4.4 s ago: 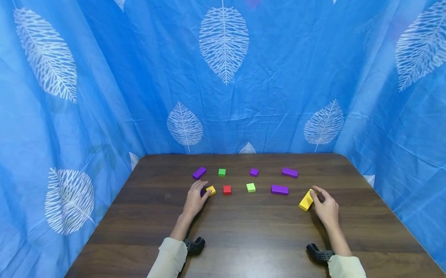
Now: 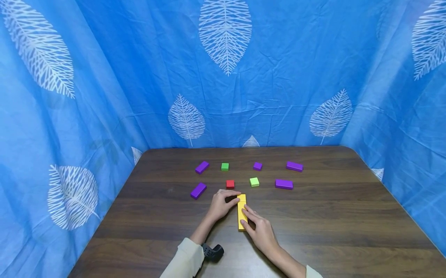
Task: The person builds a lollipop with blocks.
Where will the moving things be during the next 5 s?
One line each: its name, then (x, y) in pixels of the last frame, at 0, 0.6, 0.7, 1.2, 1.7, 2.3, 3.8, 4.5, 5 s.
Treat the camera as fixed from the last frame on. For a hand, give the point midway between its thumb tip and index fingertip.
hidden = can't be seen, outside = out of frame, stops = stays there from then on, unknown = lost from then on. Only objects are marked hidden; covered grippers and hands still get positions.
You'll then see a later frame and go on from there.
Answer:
purple rectangular block: (199, 190) (199, 190) (199, 190) (199, 190) (199, 190) (199, 190) (199, 190) (200, 191) (210, 194)
left hand: (242, 197) (242, 198) (242, 197) (242, 198) (242, 198) (242, 198) (202, 181) (200, 196) (209, 197)

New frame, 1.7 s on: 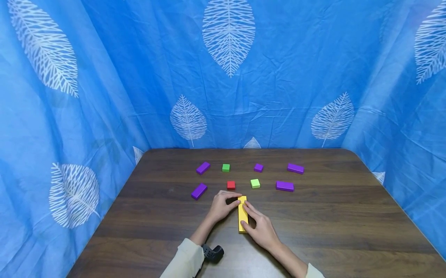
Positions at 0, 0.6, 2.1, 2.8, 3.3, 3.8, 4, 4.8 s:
purple rectangular block: (199, 191) (199, 191) (199, 191) (201, 191) (211, 195) (233, 193) (237, 192) (240, 192)
left hand: (243, 199) (243, 199) (203, 182) (201, 196) (209, 197) (230, 193) (234, 192) unknown

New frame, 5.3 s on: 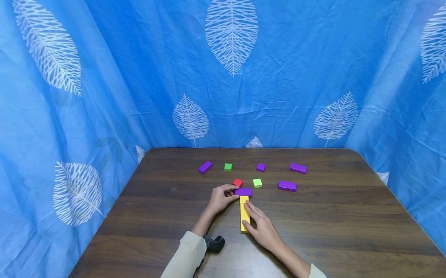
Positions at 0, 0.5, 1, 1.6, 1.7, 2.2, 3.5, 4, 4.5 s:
small red block: (238, 183) (238, 183) (238, 183) (238, 183) (238, 183) (239, 182) (246, 185) stops
left hand: (240, 193) (240, 193) (240, 193) (237, 179) (238, 179) (240, 182) (247, 183) (247, 183) unknown

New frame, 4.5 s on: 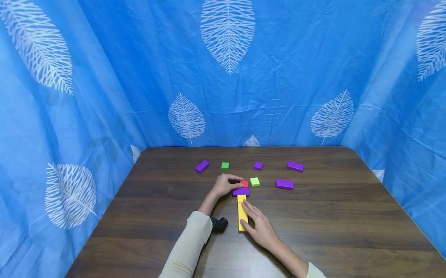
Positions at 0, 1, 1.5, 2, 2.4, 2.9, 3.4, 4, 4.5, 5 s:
small green block: (225, 165) (225, 165) (225, 166) (232, 176) (232, 181) (235, 183) stops

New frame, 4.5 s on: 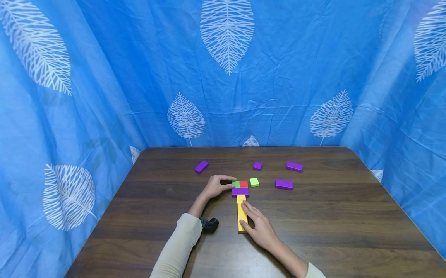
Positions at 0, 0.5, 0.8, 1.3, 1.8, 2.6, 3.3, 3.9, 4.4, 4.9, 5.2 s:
purple rectangular block: (201, 167) (201, 167) (201, 167) (205, 168) (220, 176) (221, 177) (225, 181) stops
left hand: (237, 183) (214, 165) (202, 167) (204, 170) (220, 179) (223, 177) (228, 180) stops

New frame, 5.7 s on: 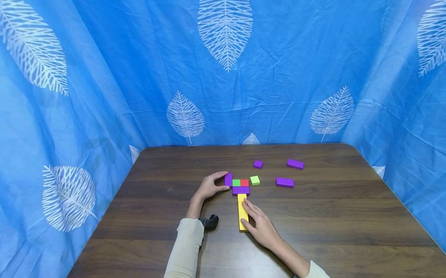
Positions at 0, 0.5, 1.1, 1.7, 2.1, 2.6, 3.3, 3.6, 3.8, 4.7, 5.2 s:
small lime block: (255, 180) (255, 180) (255, 180) (255, 180) (255, 180) (255, 180) (255, 180) (255, 180) (254, 180) (256, 179) (245, 171)

